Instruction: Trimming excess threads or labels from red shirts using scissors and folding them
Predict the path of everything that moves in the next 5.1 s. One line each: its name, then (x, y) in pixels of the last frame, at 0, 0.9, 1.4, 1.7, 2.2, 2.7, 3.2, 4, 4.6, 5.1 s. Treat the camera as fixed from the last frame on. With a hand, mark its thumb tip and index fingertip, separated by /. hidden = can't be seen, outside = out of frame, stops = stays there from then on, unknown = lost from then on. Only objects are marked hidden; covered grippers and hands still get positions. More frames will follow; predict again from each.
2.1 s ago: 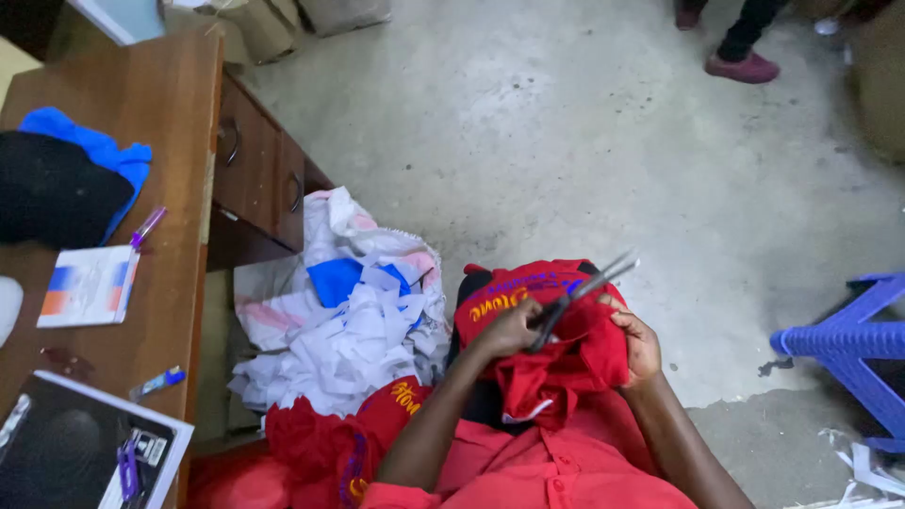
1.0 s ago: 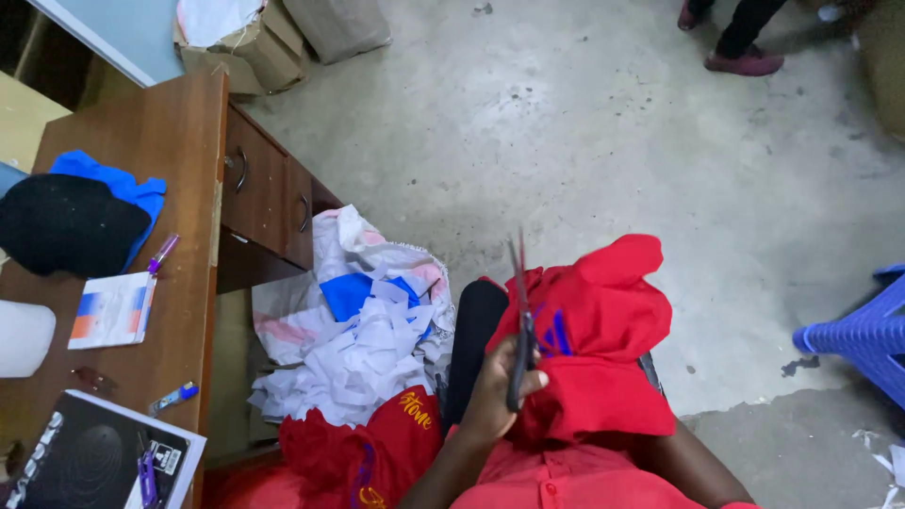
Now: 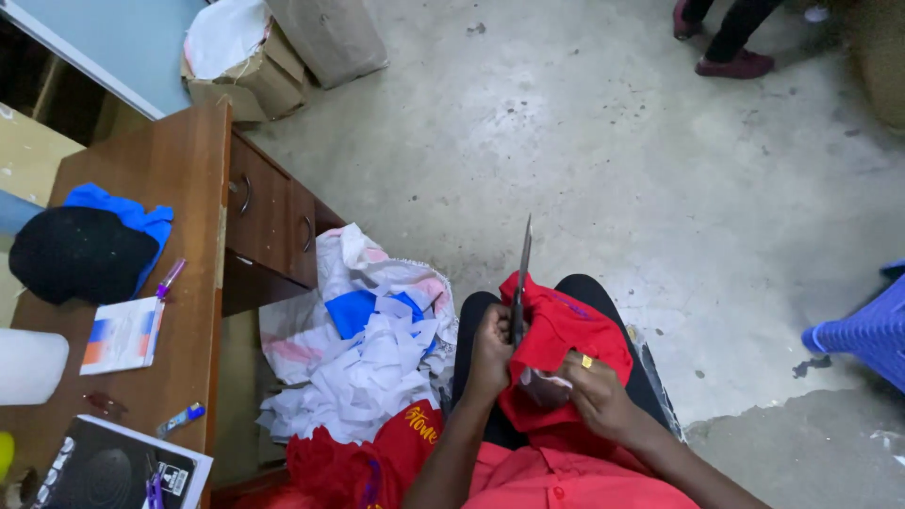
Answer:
black-handled scissors: (519, 291) (509, 305) (511, 294) (446, 262) (463, 289) (450, 306) (481, 328) (502, 324) (532, 346) (474, 322)
red embroidered shirt with white backing: (563, 342) (585, 329) (589, 305) (559, 331) (556, 331) (575, 320) (574, 325) (570, 307) (577, 304) (566, 313)
left hand: (532, 335)/(515, 321) (526, 336)/(508, 319) (529, 321)/(516, 312) (472, 299)/(466, 290) (480, 333)/(487, 322) (479, 329)/(477, 327) (512, 334)/(493, 328) (525, 367)/(511, 354) (543, 378)/(535, 375) (506, 330)/(482, 324)
right hand: (569, 379)/(558, 384) (681, 274)/(667, 270) (533, 369)/(547, 330) (540, 415)/(547, 407) (576, 285)/(582, 279) (636, 269)/(644, 264) (665, 305)/(675, 302) (556, 324)/(564, 344) (563, 342)/(553, 340) (588, 321)/(586, 326)

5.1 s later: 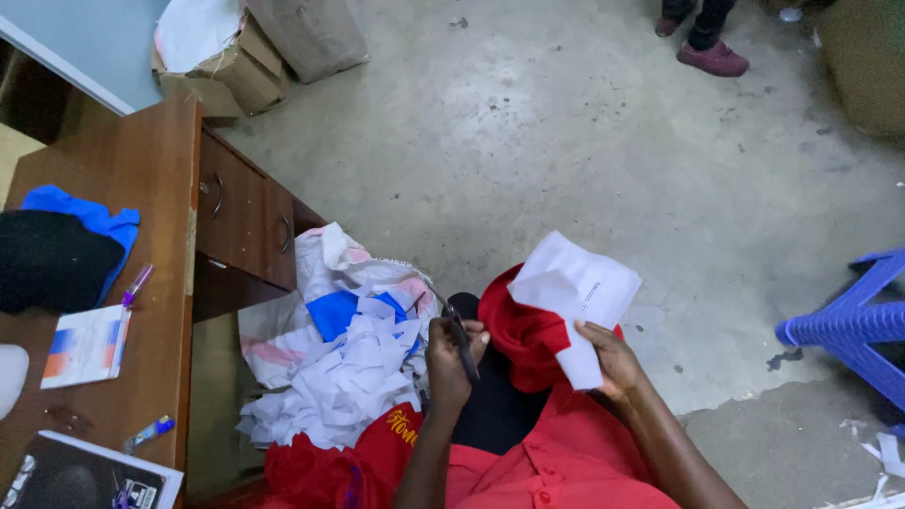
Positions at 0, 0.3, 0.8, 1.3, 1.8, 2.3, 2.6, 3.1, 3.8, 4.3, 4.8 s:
black-handled scissors: (455, 325) (523, 405) (527, 393) (532, 380) (532, 368) (496, 381) (482, 399) (503, 402) (506, 397) (506, 377) (518, 380)
left hand: (488, 333)/(464, 326) (508, 450)/(498, 436) (522, 436)/(515, 425) (529, 416)/(517, 417) (534, 405)/(520, 397) (455, 404)/(459, 392) (452, 437)/(451, 422) (475, 444)/(470, 437) (501, 443)/(493, 433) (490, 419)/(481, 393) (500, 421)/(479, 385)
right hand: (570, 322)/(568, 327) (593, 293)/(575, 298) (582, 306)/(569, 323) (560, 327)/(561, 353) (549, 340)/(558, 366) (610, 311)/(551, 314) (568, 333)/(555, 327) (571, 357)/(561, 354) (538, 399)/(538, 408) (534, 402)/(533, 398) (564, 349)/(568, 368)

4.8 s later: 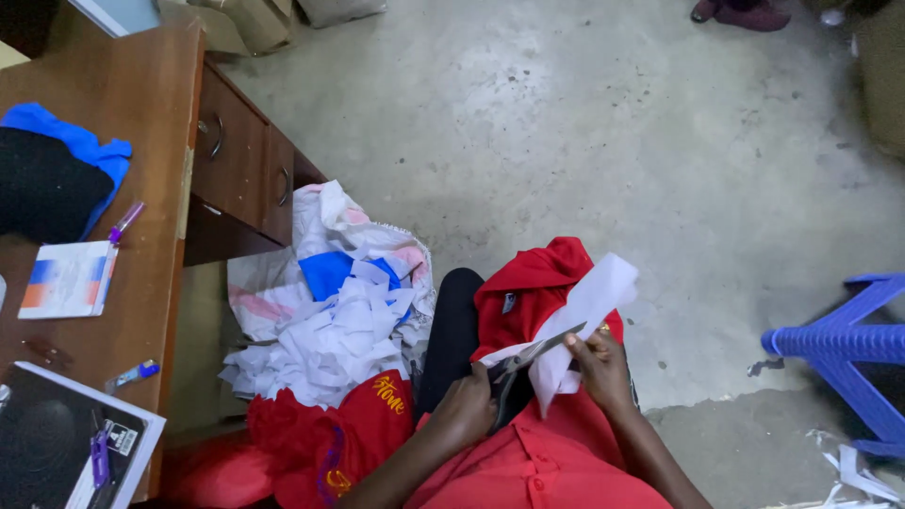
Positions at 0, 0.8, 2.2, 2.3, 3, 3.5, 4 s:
black-handled scissors: (518, 362) (522, 361) (540, 254) (540, 249) (492, 380) (499, 377) (508, 383)
white backing strip: hidden hidden hidden hidden (601, 407) (567, 399) (576, 398)
left hand: (495, 401)/(477, 363) (510, 402)/(505, 403) (538, 293)/(524, 275) (544, 290)/(529, 272) (482, 416)/(476, 413) (487, 424)/(486, 418) (508, 409)/(507, 403)
right hand: (569, 337)/(569, 356) (549, 371)/(541, 369) (525, 321)/(543, 304) (523, 323)/(540, 327) (545, 302)/(555, 313) (550, 290)/(554, 297) (553, 309)/(552, 312)

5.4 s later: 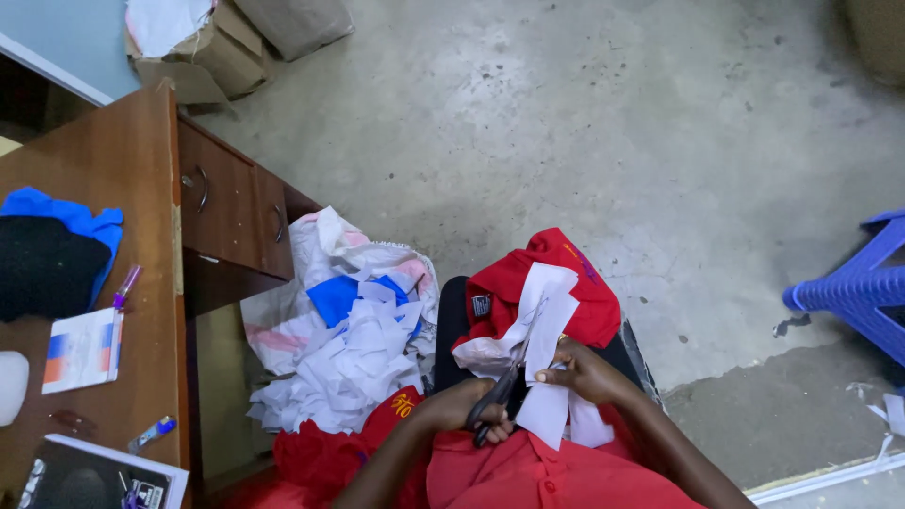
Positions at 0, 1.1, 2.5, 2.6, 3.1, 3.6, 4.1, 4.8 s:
black-handled scissors: (508, 379) (454, 327) (495, 343) (500, 342) (425, 249) (465, 282) (480, 311) (474, 283)
white backing strip: (549, 396) (498, 410) hidden hidden hidden hidden hidden hidden
left hand: (506, 414)/(505, 413) (484, 370)/(478, 351) (521, 360)/(515, 365) (526, 352)/(516, 359) (484, 282)/(464, 271) (476, 325)/(462, 319) (519, 321)/(503, 325) (506, 298)/(496, 301)
right hand: (535, 377)/(533, 378) (492, 378)/(479, 374) (592, 271)/(586, 254) (623, 287)/(614, 277) (570, 406)/(564, 350) (575, 364)/(576, 336) (594, 360)/(589, 355) (537, 337)/(537, 321)

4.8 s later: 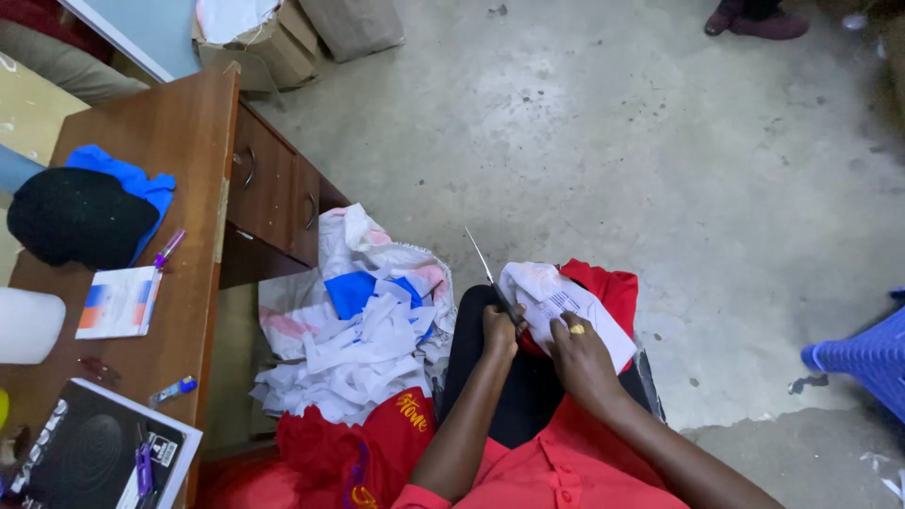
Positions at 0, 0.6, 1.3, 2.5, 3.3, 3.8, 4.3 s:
black-handled scissors: (495, 287) (497, 271) (506, 252) (536, 293) (526, 388) (547, 365) (557, 354)
red embroidered shirt with white backing: (573, 308) (568, 310) (581, 326) (598, 303) stops
left hand: (525, 306)/(515, 308) (531, 291)/(517, 289) (546, 287)/(543, 270) (547, 331)/(532, 323) (513, 432)/(501, 441) (549, 409)/(549, 429) (561, 386)/(563, 394)
right hand: (553, 344)/(556, 329) (571, 330)/(571, 326) (558, 355)/(566, 368) (586, 324)/(585, 336) (573, 305)/(577, 309) (570, 308)/(574, 304) (566, 313)/(570, 307)

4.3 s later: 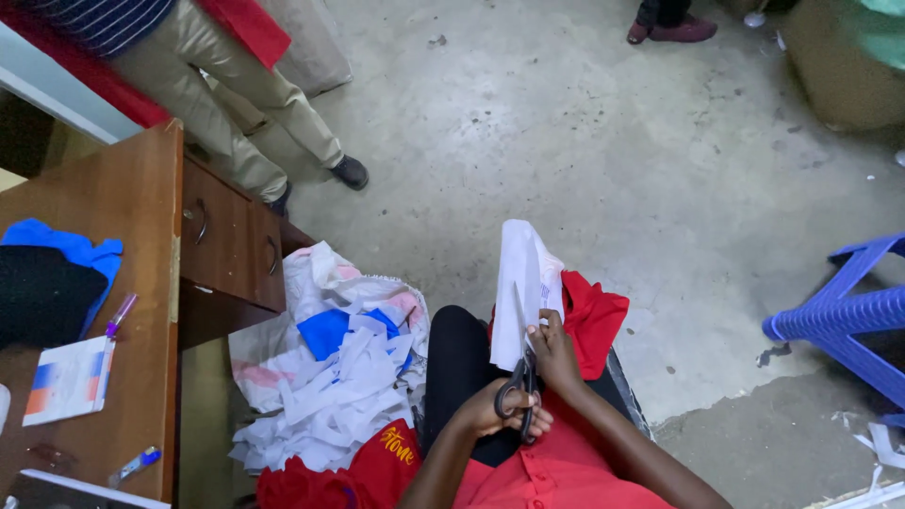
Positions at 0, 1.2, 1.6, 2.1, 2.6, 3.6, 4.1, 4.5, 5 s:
black-handled scissors: (527, 368) (527, 367) (519, 353) (505, 333) (502, 320) (503, 304) (465, 279) (479, 306) (327, 370)
left hand: (535, 400)/(540, 406) (533, 403)/(545, 406) (531, 389)/(543, 396) (512, 363)/(529, 370) (516, 346)/(524, 352) (519, 330)/(524, 335) (493, 305)/(493, 308) (499, 333)/(484, 327) (343, 387)/(327, 398)
right hand: (530, 326)/(534, 319) (532, 310)/(535, 308) (529, 319)/(531, 318) (528, 329)/(529, 330) (530, 329)/(528, 327) (534, 324)/(532, 323) (538, 326)/(535, 326) (513, 341)/(514, 346) (563, 344)/(547, 329)

